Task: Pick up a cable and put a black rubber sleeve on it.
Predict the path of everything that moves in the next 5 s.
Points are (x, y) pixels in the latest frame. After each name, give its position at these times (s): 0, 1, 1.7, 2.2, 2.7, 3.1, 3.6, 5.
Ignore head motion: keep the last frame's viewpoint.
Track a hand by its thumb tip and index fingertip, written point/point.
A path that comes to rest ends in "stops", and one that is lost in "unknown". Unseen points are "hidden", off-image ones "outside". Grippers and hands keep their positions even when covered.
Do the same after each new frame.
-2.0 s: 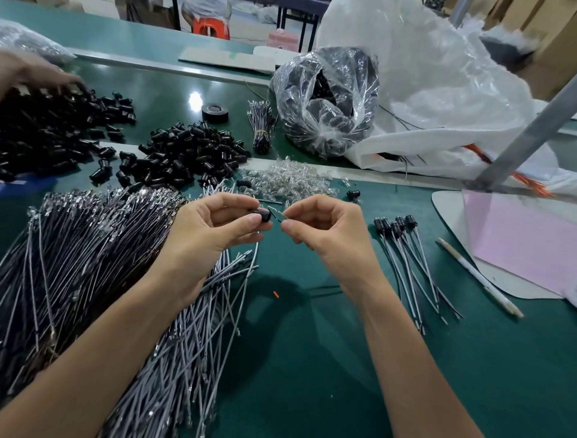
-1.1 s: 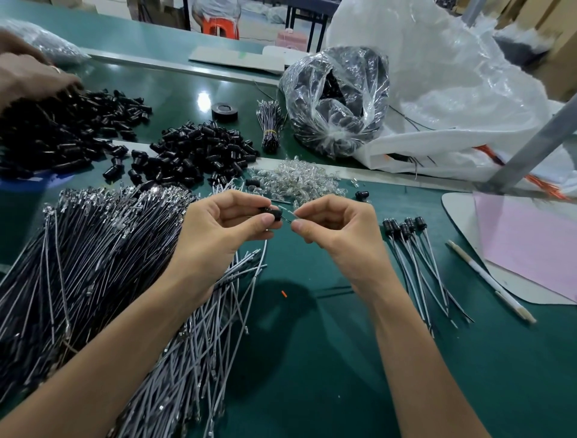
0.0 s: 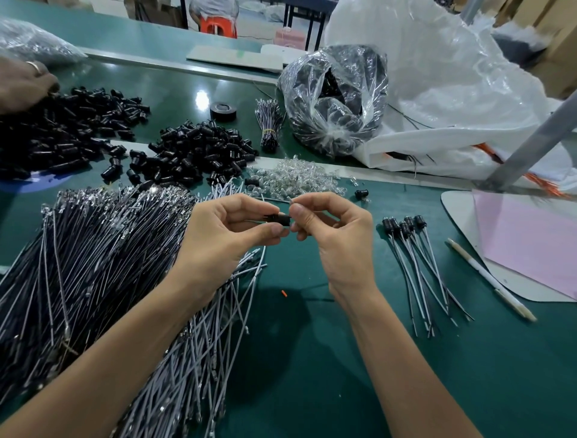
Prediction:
black rubber sleeve: (281, 219) (257, 198) (266, 205) (272, 209) (273, 210) (276, 212) (278, 217) (264, 208)
pair of thin black and grey cables: (293, 221) (293, 229) (284, 220) (299, 240) (295, 245) (293, 261) (303, 265) (280, 256)
left hand: (284, 233)/(279, 213) (245, 202)/(246, 191) (254, 208)/(255, 198) (261, 213)/(258, 203) (264, 214)/(259, 205) (266, 212)/(264, 181) (266, 210)/(273, 203) (275, 201)/(275, 195)
right hand: (287, 210)/(291, 206) (288, 213)/(290, 214) (285, 220)/(285, 223) (283, 218)/(283, 220) (277, 217)/(286, 209) (268, 227)/(279, 198) (271, 227)/(276, 215) (265, 232)/(265, 234)

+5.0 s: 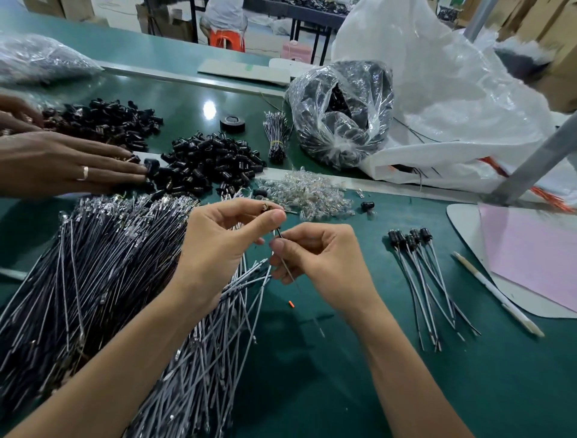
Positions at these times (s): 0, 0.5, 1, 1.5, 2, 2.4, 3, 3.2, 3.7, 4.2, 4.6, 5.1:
black rubber sleeve: (273, 220) (274, 219) (273, 224) (272, 220) (272, 221) (270, 220) (271, 225) (267, 225) (274, 227) (281, 214) (275, 210) (268, 210)
left hand: (284, 214)/(284, 207) (289, 219)/(292, 215) (270, 207)/(270, 204) (270, 203)/(268, 199) (270, 204)/(271, 199) (269, 202)/(268, 198) (272, 209)/(260, 213) (267, 206)/(262, 209) (276, 214)/(270, 214) (288, 229)/(282, 208) (282, 221)/(275, 196) (275, 218)/(268, 190)
right hand: (273, 243)/(272, 245) (274, 236)/(297, 216) (268, 239)/(281, 223) (269, 237)/(277, 228) (268, 239)/(272, 237) (269, 236)/(267, 237) (271, 236)/(264, 238) (263, 240)/(258, 243) (269, 241)/(266, 247) (274, 231)/(275, 245) (269, 240)/(268, 245) (263, 242)/(269, 251)

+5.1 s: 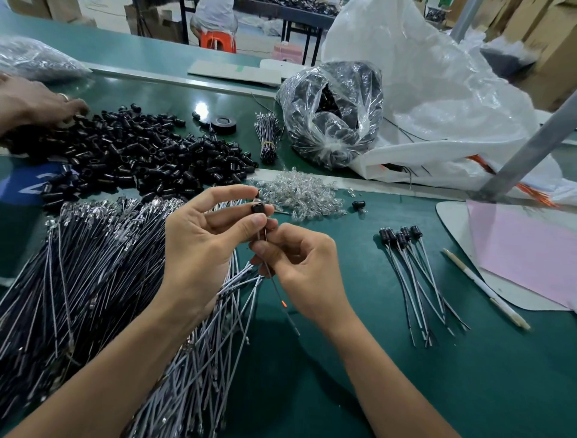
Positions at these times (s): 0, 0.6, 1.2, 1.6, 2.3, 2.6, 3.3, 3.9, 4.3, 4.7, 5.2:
black rubber sleeve: (259, 210) (271, 212) (264, 209) (261, 206) (254, 198) (253, 198) (281, 226) (282, 231) (289, 238) stops
pair of thin black and grey cables: (270, 274) (279, 276) (271, 280) (266, 282) (228, 257) (228, 251) (257, 228) (263, 234) stops
small clear bulb: hidden hidden hidden hidden hidden (303, 216) (293, 222) (293, 226) (299, 233) (297, 230) (295, 234)
left hand: (266, 218)/(258, 191) (282, 230)/(289, 219) (275, 227)/(282, 222) (273, 220)/(283, 224) (262, 205)/(270, 213) (250, 198)/(272, 201) (281, 234)/(280, 227) (287, 242)/(279, 233) (288, 249)/(288, 238) stops
right hand: (255, 243)/(260, 252) (269, 236)/(265, 242) (263, 244)/(256, 243) (260, 242)/(262, 254) (288, 216)/(299, 211) (301, 216)/(301, 215) (294, 226)/(290, 215) (298, 229)/(291, 222) (296, 235)/(297, 229) (295, 233)/(303, 235) (293, 240)/(297, 238)

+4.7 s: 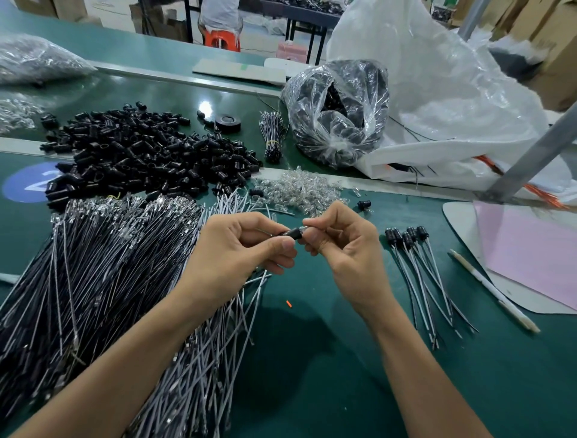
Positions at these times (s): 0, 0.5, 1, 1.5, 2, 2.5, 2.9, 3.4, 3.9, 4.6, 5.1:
black rubber sleeve: (295, 234) (292, 237) (296, 241) (300, 249) (325, 214) (414, 234) hidden hidden hidden hidden hidden
pair of thin black and grey cables: (276, 235) (272, 236) (277, 238) (284, 246) (301, 223) (433, 283) hidden hidden hidden hidden hidden
thin grey cable: hidden hidden hidden hidden hidden hidden (232, 287) (226, 289) (269, 224) (347, 266) (321, 278)
left hand: (292, 243)/(291, 237) (292, 248)/(291, 237) (292, 250)/(296, 241) (298, 256)/(302, 249) (299, 230)/(301, 217) (230, 182)/(243, 197) (208, 187)/(203, 174) (194, 180)/(185, 168) (266, 222)/(270, 232) (182, 242)/(164, 233) (176, 203)/(173, 205)
right hand: (302, 233)/(310, 234) (300, 239)/(303, 238) (301, 242)/(301, 237) (305, 246)/(312, 248) (336, 206)/(320, 206) (411, 208)/(402, 213) (375, 207)/(377, 209) (262, 264)/(249, 265) (276, 222)/(276, 221) (332, 200)/(321, 195) (314, 211)/(305, 206)

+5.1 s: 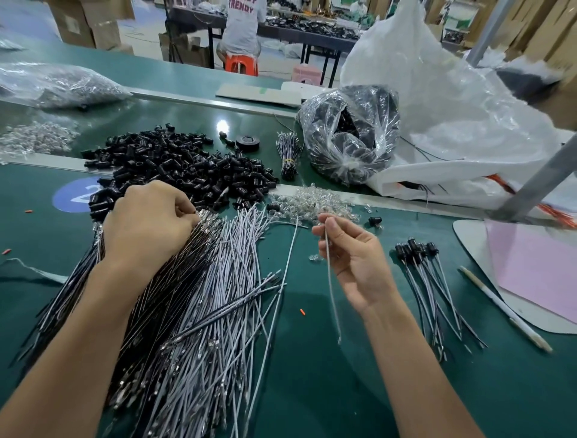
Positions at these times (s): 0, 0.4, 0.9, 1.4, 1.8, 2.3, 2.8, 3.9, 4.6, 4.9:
thin grey cable: (331, 284) (322, 275) (323, 243) (315, 240) (305, 233) (305, 231) (305, 232) (312, 224) (307, 227) (304, 225)
thin black cable: (189, 230) (222, 219) (325, 253) (319, 257) (303, 232) (302, 233) (302, 237) (310, 228) (305, 232) (301, 228)
black rubber sleeve: hidden hidden hidden hidden hidden hidden hidden (289, 217) (286, 225) (272, 218)
left hand: (202, 214)/(199, 215) (255, 181)/(254, 181) (316, 222)/(316, 221) (305, 226)/(305, 227) (304, 225)/(303, 227) (301, 224)/(299, 223) (296, 227)/(295, 224) (289, 218)/(290, 207) (288, 234)/(286, 216) (286, 229)/(289, 211)
right hand: (325, 224)/(317, 219) (325, 222)/(318, 218) (317, 223)/(314, 212) (302, 234)/(304, 225) (298, 233)/(299, 232) (302, 233)/(303, 236) (305, 238)/(307, 238) (315, 230)/(317, 228) (309, 233)/(311, 230) (308, 231)/(311, 229)

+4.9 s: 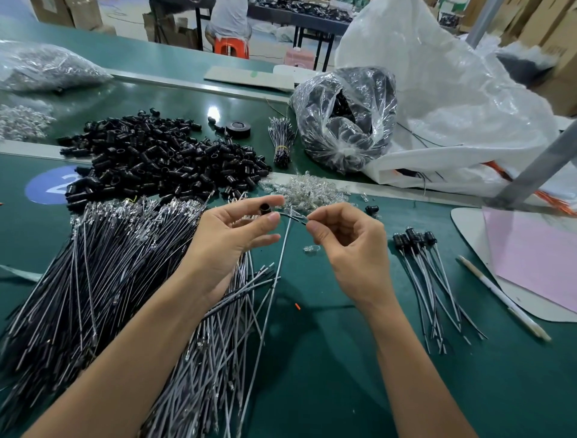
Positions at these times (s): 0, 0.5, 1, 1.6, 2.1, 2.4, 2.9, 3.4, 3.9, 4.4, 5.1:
thin grey cable: (300, 217) (298, 223) (299, 222) (298, 228) (298, 231) (300, 230) (300, 226) (299, 227) (302, 226) (300, 225) (316, 228)
thin black cable: (297, 219) (297, 228) (298, 229) (296, 233) (297, 236) (298, 235) (299, 232) (297, 233) (301, 230) stops
black rubber sleeve: (265, 209) (278, 224) (279, 217) (279, 221) (285, 228) (284, 226) (287, 223) (285, 223) (289, 224) (288, 224) (290, 230)
left hand: (281, 220)/(284, 201) (287, 233)/(281, 217) (281, 229)/(281, 206) (280, 232)/(280, 209) (287, 238)/(289, 217) (286, 237)/(288, 215) (290, 228)/(288, 211) (291, 230)/(287, 211) (294, 233)/(291, 213) (291, 232)/(289, 209) (290, 237)/(288, 221)
right hand: (304, 223)/(307, 220) (300, 228)/(301, 226) (302, 229)/(304, 228) (300, 236)/(300, 235) (297, 236)/(297, 232) (297, 234)/(306, 225) (298, 231)/(309, 222) (297, 233)/(304, 225) (300, 226)/(309, 220) (295, 231)/(304, 219) (306, 232)/(303, 230)

